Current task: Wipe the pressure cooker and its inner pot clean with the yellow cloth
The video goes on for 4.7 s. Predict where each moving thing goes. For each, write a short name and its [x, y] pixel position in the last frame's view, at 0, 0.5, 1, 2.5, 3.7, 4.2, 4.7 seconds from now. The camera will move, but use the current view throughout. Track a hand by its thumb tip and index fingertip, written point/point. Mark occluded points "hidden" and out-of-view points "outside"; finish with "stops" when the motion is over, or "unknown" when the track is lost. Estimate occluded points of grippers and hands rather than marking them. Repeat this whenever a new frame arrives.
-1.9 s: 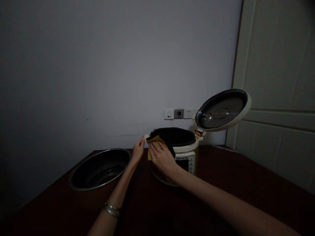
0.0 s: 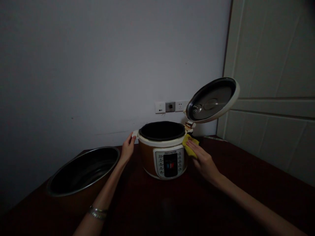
yellow cloth with black trim: [190, 145] [194, 139] [190, 154] [133, 171] [169, 192] [192, 178] [196, 151]
right hand: [193, 156]/[185, 143] [191, 138]/[188, 140] [187, 147]/[187, 151] [132, 182]/[129, 174] [173, 197]/[165, 190] [198, 185]/[185, 181] [203, 159]/[190, 154]

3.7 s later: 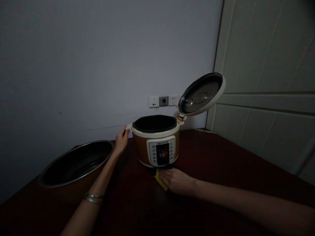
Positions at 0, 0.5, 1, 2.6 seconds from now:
yellow cloth with black trim: [161, 178] [182, 165] [187, 142] [119, 130]
left hand: [128, 129]/[127, 126] [128, 129]/[127, 126] [128, 130]/[128, 126] [118, 132]/[122, 129]
right hand: [165, 183]/[158, 177] [187, 170]/[176, 168] [192, 149]/[181, 145] [124, 132]/[125, 131]

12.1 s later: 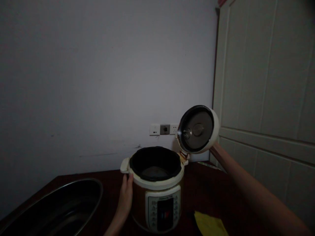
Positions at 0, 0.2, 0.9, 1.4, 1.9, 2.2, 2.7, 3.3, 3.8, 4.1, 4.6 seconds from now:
yellow cloth with black trim: [210, 224] [210, 224] [210, 224] [210, 224] [210, 224] [210, 224] [210, 224] [210, 224] [207, 168] [168, 139] [176, 149]
white and brown pressure cooker lid: hidden [189, 128] [160, 147] [155, 157] [155, 162] [155, 163] [156, 160] stops
left hand: [130, 173]/[129, 169] [130, 174]/[130, 169] [131, 173]/[130, 168] [131, 173]/[131, 168] [131, 174]/[131, 168] [130, 174]/[130, 169] [122, 174]/[128, 171] [123, 155]/[120, 151] [129, 154]/[128, 151] [130, 154]/[131, 153] [131, 155]/[136, 156]

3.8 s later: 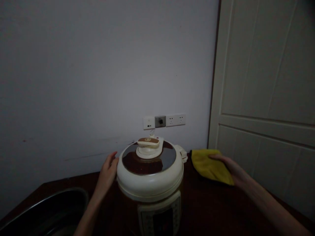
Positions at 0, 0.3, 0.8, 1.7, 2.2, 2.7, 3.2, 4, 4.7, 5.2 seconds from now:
yellow cloth with black trim: [211, 166] [163, 135] [173, 148] [174, 144] [172, 154] [173, 157] [170, 151] [147, 195] [127, 187] [148, 184]
left hand: [117, 156]/[117, 152] [118, 157]/[120, 154] [119, 158]/[126, 157] [119, 158]/[125, 160] [119, 158]/[126, 159] [119, 158]/[125, 159] [118, 159]/[125, 162] [119, 159]/[124, 164] [120, 163]/[126, 162] [118, 158]/[124, 156]
right hand: [207, 158]/[202, 159] [164, 135]/[162, 140] [170, 158]/[168, 149] [172, 145]/[169, 146] [168, 167]/[167, 151] [165, 172]/[165, 155] [165, 157]/[163, 147] [143, 224]/[134, 194] [116, 228]/[115, 189] [147, 205]/[137, 183]

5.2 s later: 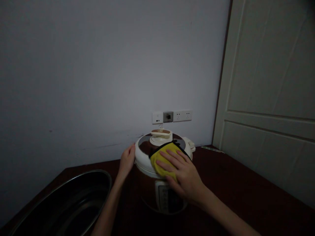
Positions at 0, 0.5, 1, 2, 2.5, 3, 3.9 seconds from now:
yellow cloth with black trim: [167, 160] [174, 157] [122, 121] hidden hidden [140, 138] hidden
left hand: [135, 145]/[138, 145] [186, 184]/[189, 164] [124, 111]/[122, 114] unknown
right hand: [165, 178]/[156, 162] [196, 146]/[180, 139] [200, 138]/[195, 132] [189, 143]/[186, 139] stops

